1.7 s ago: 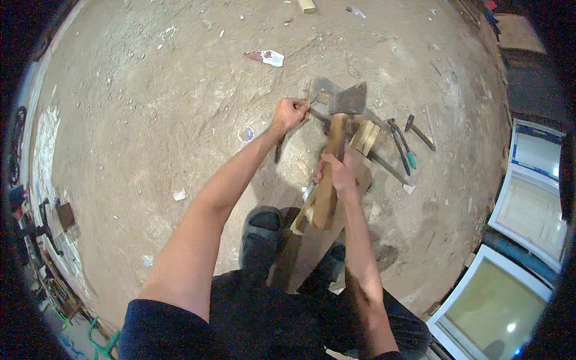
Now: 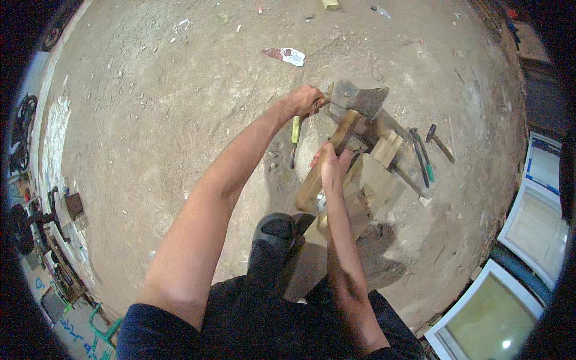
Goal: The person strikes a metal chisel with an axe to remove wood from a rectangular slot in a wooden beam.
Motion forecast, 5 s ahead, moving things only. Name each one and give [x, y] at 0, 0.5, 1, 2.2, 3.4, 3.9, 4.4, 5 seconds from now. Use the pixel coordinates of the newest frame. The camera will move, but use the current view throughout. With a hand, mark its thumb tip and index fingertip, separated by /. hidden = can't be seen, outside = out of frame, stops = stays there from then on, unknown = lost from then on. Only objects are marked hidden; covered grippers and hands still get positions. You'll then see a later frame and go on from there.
left hand: [319, 107]/[317, 104] [320, 104]/[326, 98] [324, 103]/[326, 99] [317, 99]/[318, 99] [315, 99]/[318, 100] [316, 95]/[317, 94] [320, 99]/[321, 96] [321, 99]/[320, 97]

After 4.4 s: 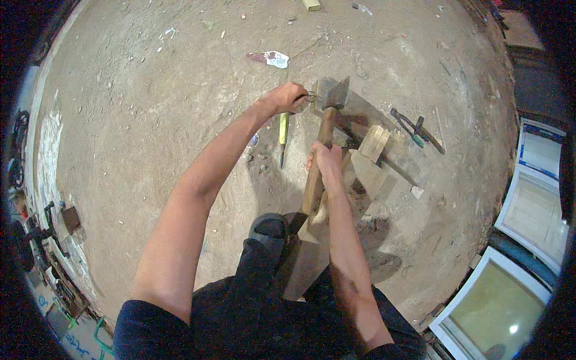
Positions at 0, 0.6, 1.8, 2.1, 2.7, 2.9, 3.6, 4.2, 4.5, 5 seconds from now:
axe with wooden handle: [326, 133] [324, 128] [388, 154] [411, 223] [377, 244] [371, 243] [373, 244] [429, 206] [439, 204] [385, 209]
bent metal nail: [311, 95] [312, 94] [310, 88] [326, 112] [352, 180] [340, 185] [312, 222] [327, 219] [327, 215] [329, 215]
left hand: [304, 100]/[305, 97] [306, 100]/[304, 97] [304, 92]/[301, 94] [320, 116]/[318, 115] [336, 180]/[335, 176] [318, 191]/[317, 187] [299, 231]/[301, 226] [320, 231]/[325, 226] [320, 226]/[321, 223] [322, 225]/[324, 223]
right hand: [313, 144]/[315, 148] [316, 140]/[320, 143] [384, 161]/[382, 170] [408, 237]/[409, 237] [372, 258]/[382, 251] [363, 259]/[374, 251] [372, 252]/[362, 245] [413, 224]/[409, 224] [412, 224]/[414, 217] [374, 220]/[373, 216]

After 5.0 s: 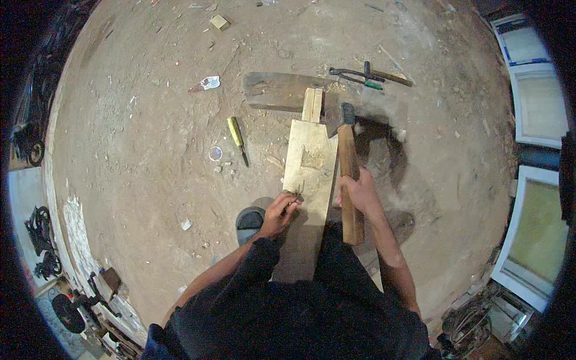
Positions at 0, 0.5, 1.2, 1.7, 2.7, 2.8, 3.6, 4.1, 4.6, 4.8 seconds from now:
axe with wooden handle: [348, 162] [380, 124] [344, 161] [347, 163] [370, 147] [355, 165] [375, 134] [374, 135] [370, 138] [362, 156]
right hand: [339, 178]/[340, 175] [359, 154]/[360, 153] [339, 172]/[342, 175] [339, 177]/[343, 180] [357, 171]/[360, 171] [351, 181]/[353, 179] [359, 156]/[362, 156] [360, 154]/[360, 159] [353, 156]/[353, 162] [353, 164]/[354, 171]

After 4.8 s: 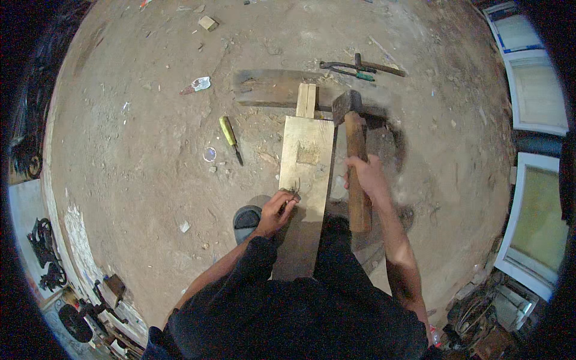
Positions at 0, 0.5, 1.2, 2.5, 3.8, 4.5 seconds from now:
axe with wooden handle: [356, 149] [350, 148] [370, 156] [397, 139] [393, 139] [381, 149]
bent metal nail: [297, 186] [297, 188] [295, 188] [266, 181] stops
left hand: [294, 202]/[295, 198] [294, 201]/[294, 199] [292, 201]/[292, 199] [270, 191]/[275, 193] [266, 189]/[270, 193] [266, 188]/[269, 194]
right hand: [347, 158]/[348, 165] [342, 160]/[344, 165] [363, 164]/[360, 167] [392, 140]/[381, 143] [380, 145]/[373, 146] [361, 156]/[355, 157]

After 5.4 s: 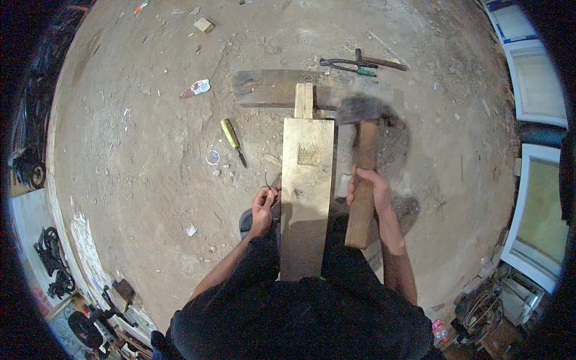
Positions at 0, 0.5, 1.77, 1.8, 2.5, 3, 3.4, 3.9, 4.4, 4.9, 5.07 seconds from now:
axe with wooden handle: [366, 159] [364, 158] [371, 161] [373, 161] [315, 211] stops
bent metal nail: [267, 183] [267, 182] [267, 180] [267, 181] [240, 180] [302, 189] [326, 179] [315, 150] [309, 155] [312, 153] hidden
left hand: [272, 191]/[275, 197] [272, 190]/[274, 196] [273, 188]/[274, 196] [273, 188]/[274, 196] [246, 186]/[254, 186] [295, 197]/[296, 190] [293, 192]/[294, 188] [261, 193]/[265, 188] [262, 190]/[267, 188] stops
right hand: [360, 169]/[352, 170] [356, 171]/[349, 175] [361, 177]/[356, 180] [363, 177]/[359, 178] [335, 220]/[336, 202] [330, 206]/[333, 196] [332, 188]/[328, 184] [327, 156]/[324, 149] [322, 160]/[318, 155] [321, 158]/[321, 154] [312, 156]/[313, 155]

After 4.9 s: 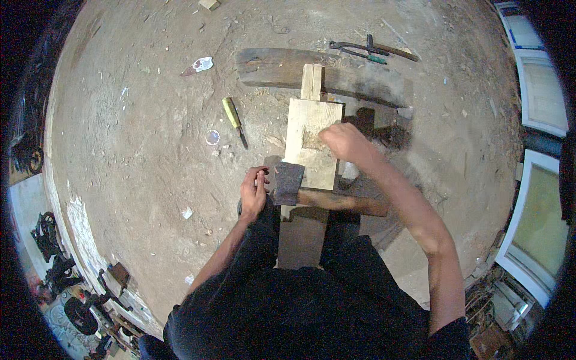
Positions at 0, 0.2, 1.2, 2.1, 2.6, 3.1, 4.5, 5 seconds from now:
bent metal nail: [317, 137] hidden hidden hidden [306, 141] [304, 142] stops
right hand: [325, 142]/[326, 138] [316, 140]/[317, 138] [313, 147]/[313, 144] [310, 141]/[306, 139] [313, 139]/[311, 133] [307, 140]/[306, 134] stops

